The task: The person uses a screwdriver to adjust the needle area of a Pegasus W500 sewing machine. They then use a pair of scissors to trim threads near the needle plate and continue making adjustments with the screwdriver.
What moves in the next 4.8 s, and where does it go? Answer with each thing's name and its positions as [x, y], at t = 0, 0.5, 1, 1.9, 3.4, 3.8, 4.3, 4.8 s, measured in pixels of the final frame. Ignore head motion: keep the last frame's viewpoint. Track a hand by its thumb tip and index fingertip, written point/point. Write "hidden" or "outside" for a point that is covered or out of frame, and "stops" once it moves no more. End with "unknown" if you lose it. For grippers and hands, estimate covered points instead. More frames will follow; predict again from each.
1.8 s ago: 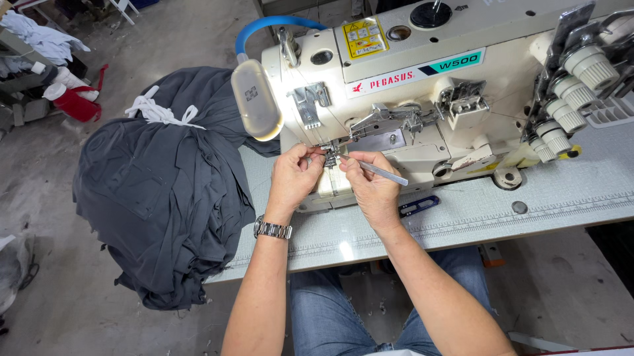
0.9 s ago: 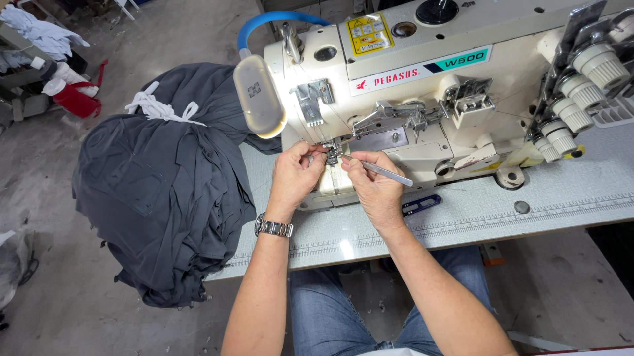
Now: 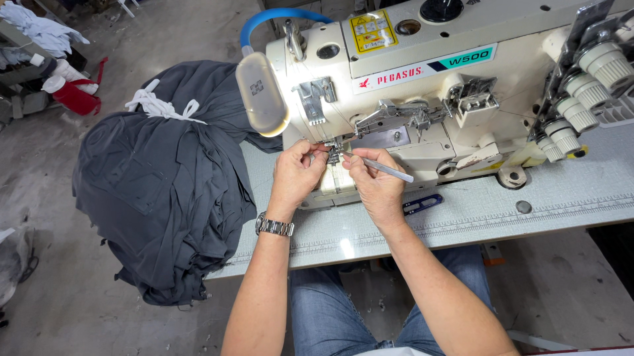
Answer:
long metal tweezers: [380, 167] [380, 169] [401, 210] [373, 179] hidden [388, 225] [377, 216] [373, 228]
blue thread snips: [420, 205] [420, 205] [420, 205] [420, 205] [426, 204] [361, 197] [380, 173] [384, 159]
left hand: [322, 159]/[325, 151] [323, 158]/[325, 151] [348, 213]/[340, 186] [275, 162]/[279, 167] [333, 176]/[337, 175] [333, 178]/[342, 174] [340, 189]/[347, 183] [333, 173]/[338, 175]
right hand: [350, 159]/[352, 152] [349, 161]/[352, 154] [365, 204]/[366, 197] [352, 191]/[343, 195] [439, 217]/[429, 218] [368, 208]/[355, 212] [351, 176]/[349, 187] [390, 162]/[369, 173]

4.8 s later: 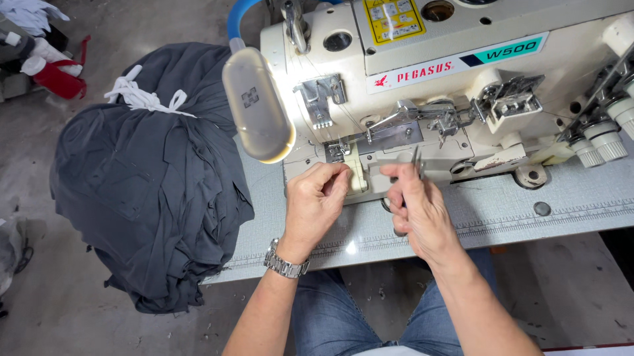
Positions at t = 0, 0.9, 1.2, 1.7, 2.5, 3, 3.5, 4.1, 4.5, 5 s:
long metal tweezers: [389, 234] [381, 254] [377, 255] [381, 237] [422, 228] [460, 229] [434, 228] [377, 226] [349, 215] [335, 220]
blue thread snips: [414, 168] [370, 211] [366, 212] [366, 209] [409, 213] [447, 207] stops
left hand: [345, 173]/[349, 175] [346, 172]/[353, 176] [346, 174]/[353, 178] [346, 176]/[353, 180] [347, 175]/[353, 175] [346, 244]/[352, 250] [330, 243]/[359, 253] [303, 169]/[311, 165] [297, 172]/[304, 167] [295, 175]/[302, 169]
right hand: [411, 162]/[384, 171] [376, 191]/[355, 220] [369, 185]/[353, 219] [367, 182]/[354, 216] [412, 221]/[413, 228] [459, 219]/[448, 195] [546, 215]/[542, 235] [339, 205]/[340, 199] [318, 200]/[319, 185] [304, 202]/[301, 190]

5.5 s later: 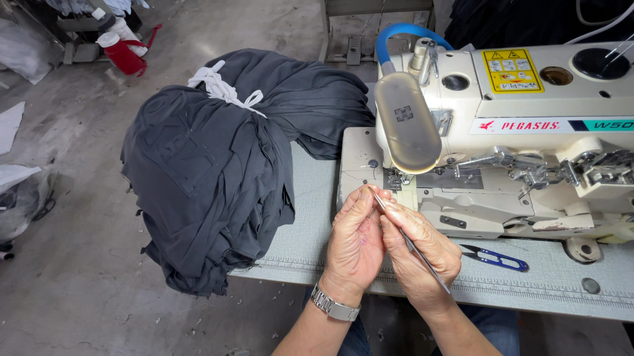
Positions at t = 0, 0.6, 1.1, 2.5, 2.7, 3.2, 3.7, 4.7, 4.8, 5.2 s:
long metal tweezers: [411, 243] [436, 238] [441, 224] [445, 216] stops
left hand: [367, 193]/[374, 191] [331, 211]/[295, 189] [390, 181]/[390, 171] [390, 181]/[396, 173] stops
right hand: [383, 220]/[386, 208] [412, 216]/[417, 209] [417, 202]/[422, 196] [422, 199]/[426, 189] stops

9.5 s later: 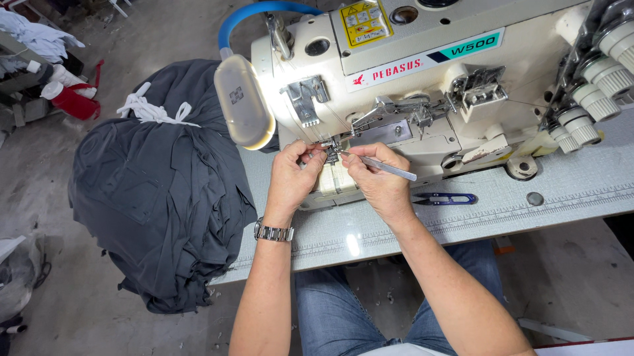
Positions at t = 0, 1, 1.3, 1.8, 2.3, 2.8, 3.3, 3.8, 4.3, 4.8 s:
long metal tweezers: [381, 166] [396, 197] [377, 189] [389, 223] [460, 234] [438, 222] [422, 196] [387, 184] [381, 174] [400, 232]
blue thread snips: [445, 199] [445, 199] [445, 199] [445, 199] [445, 199] [435, 199] [402, 198] [373, 185] [383, 165] [388, 220]
left hand: [323, 156]/[324, 148] [373, 251]/[377, 253] [314, 201]/[309, 193] [255, 173]/[255, 164] [368, 215]/[383, 222] [326, 191]/[333, 195] [330, 183]/[335, 189] [339, 176]/[346, 182] [337, 167]/[339, 172] [338, 168]/[340, 175]
right hand: [349, 159]/[350, 150] [367, 210]/[345, 195] [350, 199]/[341, 197] [373, 225]/[356, 227] [432, 237]/[418, 245] [452, 211]/[438, 196] [397, 205]/[376, 194] [338, 186]/[342, 183] [380, 169]/[383, 165] [388, 191]/[359, 201]

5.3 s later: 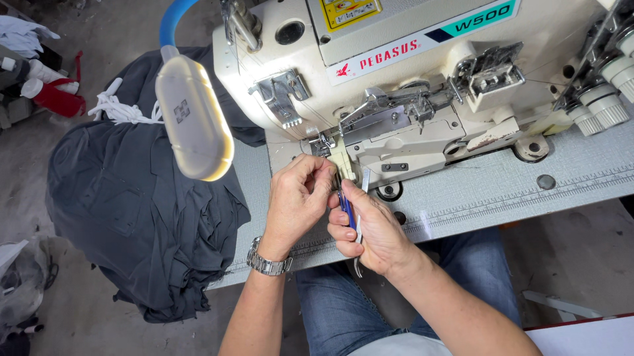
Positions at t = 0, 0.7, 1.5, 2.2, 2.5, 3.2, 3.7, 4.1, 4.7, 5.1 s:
long metal tweezers: [361, 222] [404, 186] [458, 205] [369, 212] [346, 208] [352, 209] [353, 208] [359, 204] [368, 178] [369, 173]
blue thread snips: [346, 205] [386, 210] [439, 187] [439, 192] stops
left hand: [328, 167]/[331, 175] [327, 167]/[332, 175] [303, 189]/[310, 192] [305, 169]/[311, 164] [301, 169]/[308, 162] [304, 172]/[310, 167] [304, 174]/[310, 169] [292, 183]/[296, 168] [321, 152]/[304, 137] [318, 147]/[319, 139]
right hand: [347, 179]/[329, 201] [384, 179]/[367, 199] [451, 198]/[456, 181] [330, 198]/[332, 188] [312, 197]/[317, 185] [319, 196]/[323, 187] [320, 195]/[325, 185] [324, 191]/[328, 182] [339, 164]/[342, 157] [343, 161]/[343, 153]

